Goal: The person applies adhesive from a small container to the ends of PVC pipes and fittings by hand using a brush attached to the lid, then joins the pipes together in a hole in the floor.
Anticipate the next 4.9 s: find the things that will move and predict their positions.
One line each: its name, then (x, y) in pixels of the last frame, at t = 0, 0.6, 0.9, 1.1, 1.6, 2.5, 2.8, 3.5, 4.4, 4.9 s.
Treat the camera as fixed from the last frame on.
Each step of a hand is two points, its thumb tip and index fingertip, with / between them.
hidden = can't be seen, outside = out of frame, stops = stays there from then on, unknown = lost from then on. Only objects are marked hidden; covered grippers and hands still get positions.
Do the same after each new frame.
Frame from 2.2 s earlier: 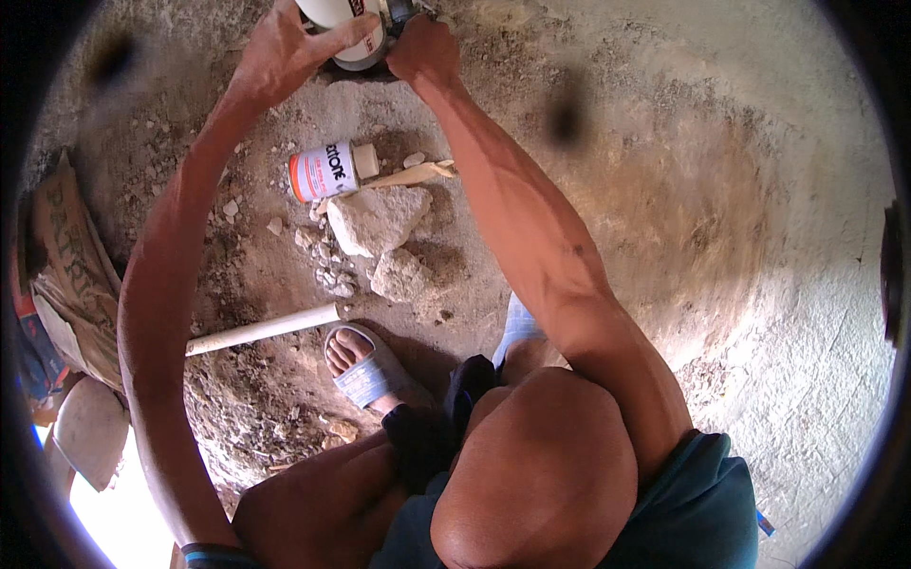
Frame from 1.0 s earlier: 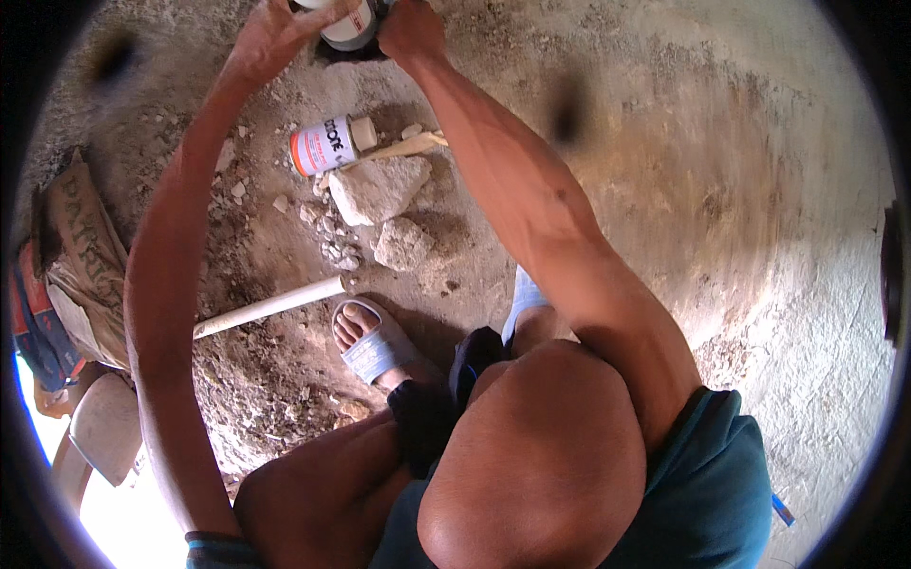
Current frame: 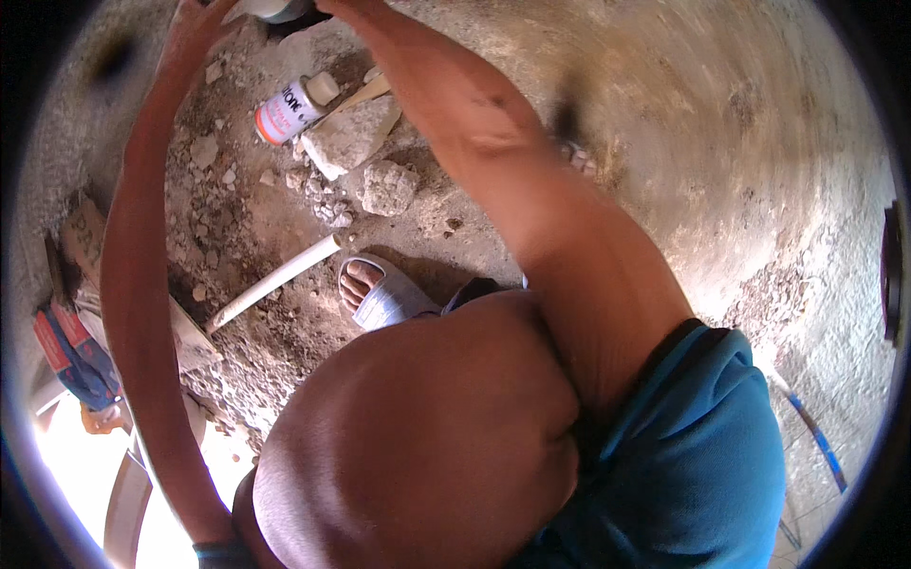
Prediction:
wide white PVC pipe with red print: (260, 6) outside outside (243, 3) (256, 6) (256, 8) (253, 15) (274, 17) outside outside
dark gray PVC fitting: (293, 11) (290, 8) (294, 7) (292, 12) (291, 12) (291, 15) (285, 21) (295, 20) outside outside
left hand: outside (217, 17)/outside (214, 9)/outside (216, 8)/outside (223, 2)/outside (217, 4)/outside (212, 18)/outside outside (255, 1)/outside (320, 51)/(308, 47)
right hand: outside outside outside outside outside outside outside outside (331, 0)/outside outside

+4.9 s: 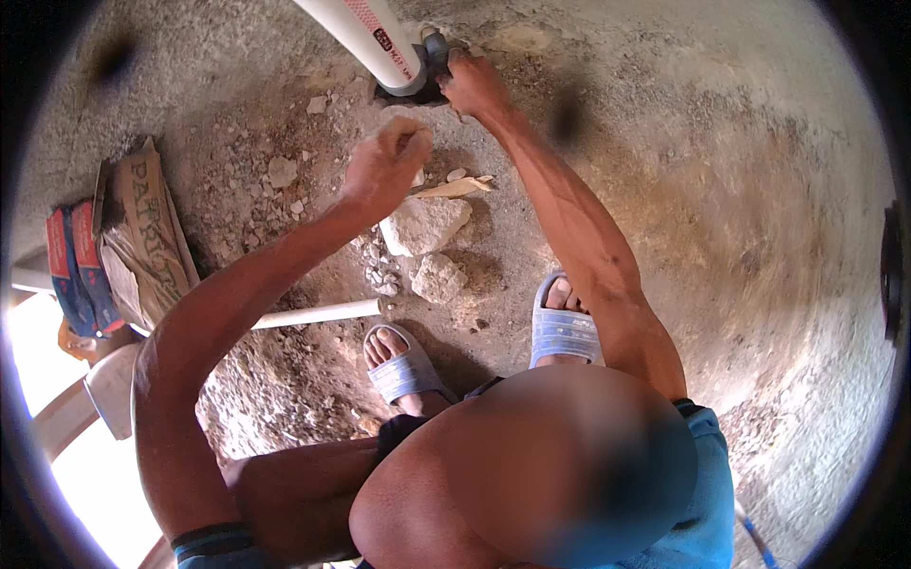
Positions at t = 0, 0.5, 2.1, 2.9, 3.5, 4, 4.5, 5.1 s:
wide white PVC pipe with red print: (364, 31) (416, 64) hidden (435, 75) (411, 61) (413, 61) (418, 62) (409, 55)
dark gray PVC fitting: (428, 65) (441, 75) hidden (451, 77) (437, 75) (441, 74) (443, 77) (435, 75)
left hand: (428, 136)/(417, 123) (488, 96)/(455, 68) (471, 65)/(436, 48) (478, 64)/(440, 49) (473, 77)/(441, 57) (462, 79)/(438, 64) (468, 80)/(442, 62) (396, 84)/(413, 55)
right hand: (444, 79)/(451, 68) (456, 69)/(467, 55) (434, 28)/(457, 22) (457, 54)/(475, 41) (445, 53)/(459, 43) (445, 56)/(461, 44) (453, 63)/(464, 47) (451, 64)/(462, 46)

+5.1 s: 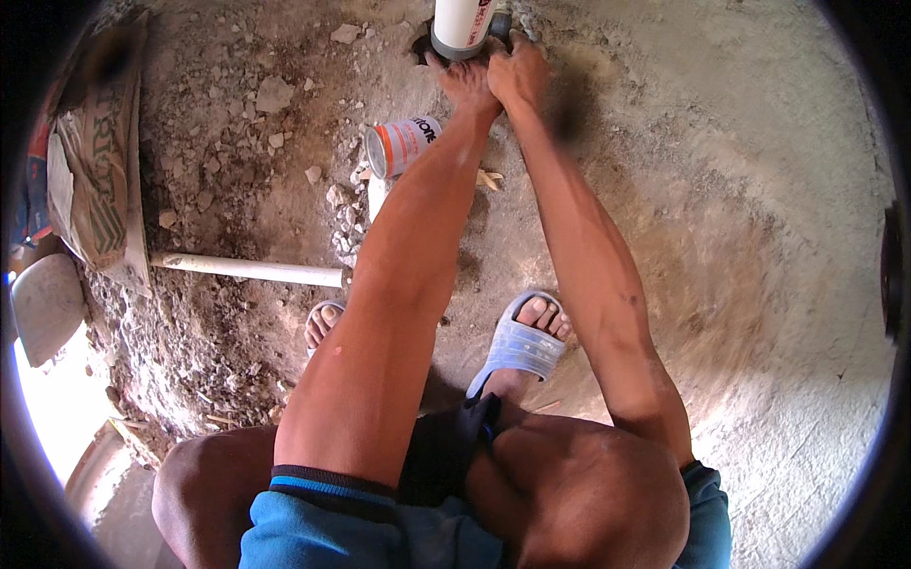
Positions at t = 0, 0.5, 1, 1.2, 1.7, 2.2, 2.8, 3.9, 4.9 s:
wide white PVC pipe with red print: (463, 21) (469, 15) (476, 6) (469, 10) (464, 5) outside outside outside outside
dark gray PVC fitting: (473, 51) (479, 54) (490, 53) (482, 53) (471, 58) (454, 58) (475, 63) (487, 59) (486, 63)
left hand: (428, 44)/(458, 22) (501, 57)/(485, 29) (502, 65)/(494, 50) (498, 77)/(490, 66) (480, 81)/(477, 60) (403, 125)/(406, 103) (477, 29)/outside (513, 17)/outside (419, 28)/(414, 20)
right hand: (496, 48)/(511, 35) (493, 49)/(508, 48) (623, 145)/(630, 136) (566, 117)/(570, 115) (526, 64)/(514, 44) (507, 56)/(498, 37) (507, 60)/(501, 39) (493, 91)/(496, 35) (520, 141)/(519, 132)

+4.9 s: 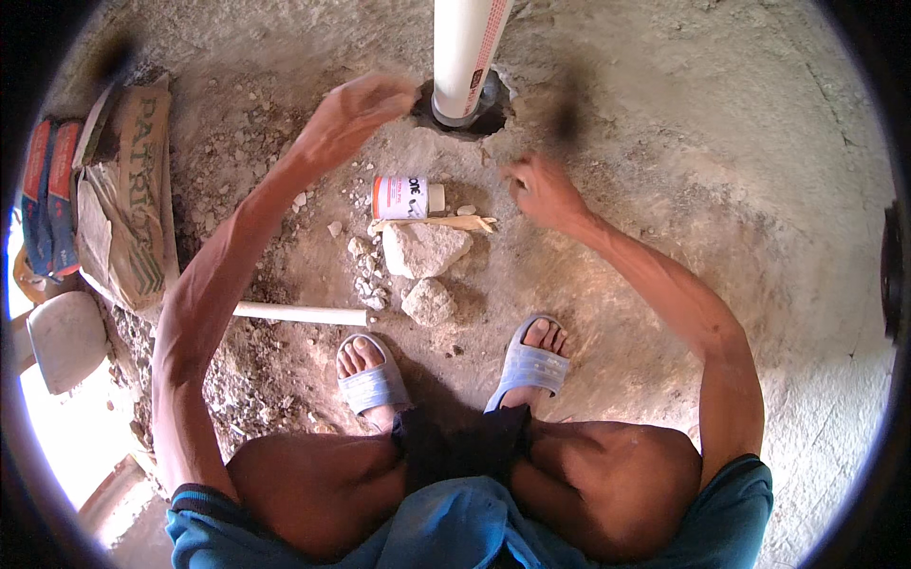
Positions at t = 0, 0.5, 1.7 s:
left hand: (407, 104)/(402, 91) (358, 143)/(352, 160) (395, 217)/(406, 211)
right hand: (507, 185)/(506, 177) (511, 230)/(511, 222) (515, 387)/(505, 366)

